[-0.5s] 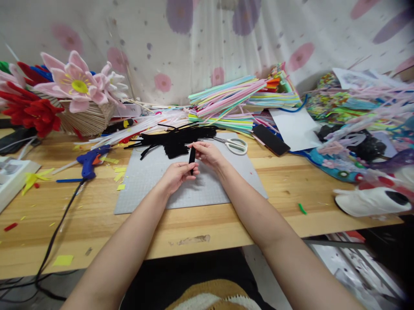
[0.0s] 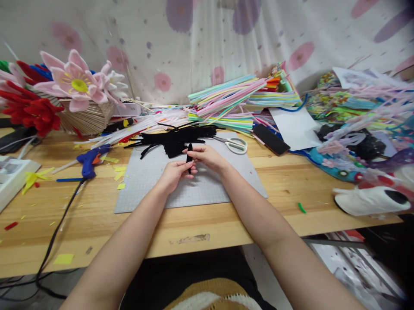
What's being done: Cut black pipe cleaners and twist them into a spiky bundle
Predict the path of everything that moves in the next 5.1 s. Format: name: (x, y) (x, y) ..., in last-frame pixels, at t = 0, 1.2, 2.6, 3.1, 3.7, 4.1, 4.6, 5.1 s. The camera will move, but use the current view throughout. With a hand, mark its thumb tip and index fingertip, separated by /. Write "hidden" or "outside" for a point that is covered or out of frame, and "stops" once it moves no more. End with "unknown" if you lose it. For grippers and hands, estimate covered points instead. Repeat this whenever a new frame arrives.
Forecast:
left hand: (193, 163)/(196, 165) (191, 158)/(186, 157) (188, 155)/(190, 158) (190, 156)/(189, 160) (188, 156)/(188, 159) (186, 155)/(183, 156) (187, 156)/(183, 155) (191, 162)/(189, 159)
right hand: (187, 153)/(184, 153) (188, 153)/(191, 157) (185, 152)/(190, 156) (185, 152)/(187, 157) (184, 154)/(193, 158) (185, 153)/(194, 157) (185, 152)/(195, 156) (185, 158)/(191, 157)

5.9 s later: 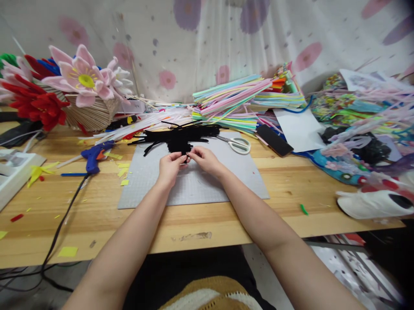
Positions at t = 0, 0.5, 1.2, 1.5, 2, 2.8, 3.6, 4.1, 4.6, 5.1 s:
small black pipe cleaner bundle: (187, 155) (191, 152) (193, 153) (188, 155) (188, 156) (192, 151) (192, 151) (192, 154) (194, 150) (194, 148)
left hand: (188, 156)/(185, 154) (193, 160)/(193, 159) (191, 161)/(194, 159) (186, 157)/(189, 154) (190, 156)/(189, 156) (192, 161)/(192, 158) (195, 160)/(183, 149) (190, 159)/(182, 154) (195, 157)/(192, 153) (190, 154)/(191, 152)
right hand: (187, 154)/(191, 160) (187, 155)/(192, 156) (189, 154)/(193, 155) (189, 153)/(192, 155) (188, 158)/(191, 160) (188, 155)/(194, 157) (186, 153)/(192, 155) (188, 155)/(194, 157) (192, 146)/(200, 152) (189, 147)/(197, 152)

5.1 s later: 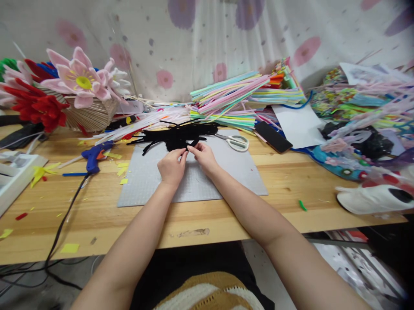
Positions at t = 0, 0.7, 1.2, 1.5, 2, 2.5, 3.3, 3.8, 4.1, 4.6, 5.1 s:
small black pipe cleaner bundle: (191, 146) (191, 149) (190, 148) (190, 150) (192, 148) (192, 146) (191, 149) (189, 150) (190, 154) (185, 152) (183, 151)
left hand: (188, 153)/(188, 151) (192, 161)/(191, 160) (189, 153)/(185, 152) (189, 156)/(189, 156) (184, 145)/(185, 150) (188, 153)/(189, 152) (194, 155)/(192, 157) (192, 155)/(192, 158) (192, 155)/(188, 154) (185, 147)/(180, 151) (186, 147)/(181, 149)
right hand: (186, 145)/(195, 150) (186, 153)/(194, 155) (186, 147)/(194, 152) (186, 150)/(195, 153) (191, 143)/(199, 149) (188, 145)/(196, 150) (188, 151)/(195, 153) (186, 152)/(193, 153) (185, 152)/(190, 154) (184, 158)/(187, 160) (183, 157)/(186, 157)

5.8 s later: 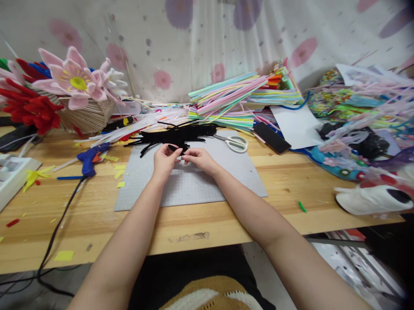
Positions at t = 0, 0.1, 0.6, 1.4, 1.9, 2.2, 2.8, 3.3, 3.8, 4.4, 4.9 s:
left hand: (184, 149)/(178, 149) (185, 150)/(178, 149) (186, 154)/(185, 155) (185, 153)/(181, 151) (185, 154)/(181, 151) (183, 153)/(180, 153) (183, 155)/(178, 154) (184, 153)/(181, 151) (186, 158)/(184, 152) stops
right hand: (182, 157)/(184, 160) (182, 157)/(184, 160) (180, 162)/(183, 165) (184, 160)/(186, 159) (185, 157)/(187, 156) (183, 157)/(184, 155) (186, 155)/(184, 155) (183, 157)/(185, 151) (186, 161)/(189, 154) stops

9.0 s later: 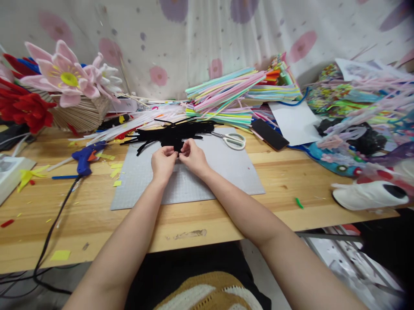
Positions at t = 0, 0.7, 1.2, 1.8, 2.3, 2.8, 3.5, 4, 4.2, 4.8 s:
right hand: (181, 155)/(184, 149) (181, 154)/(186, 147) (180, 153)/(186, 147) (181, 153)/(186, 149) (182, 152)/(186, 148) (182, 153)/(184, 149) (181, 152)/(184, 148) (181, 152)/(183, 150) (178, 153)/(179, 149) (176, 157)/(176, 159)

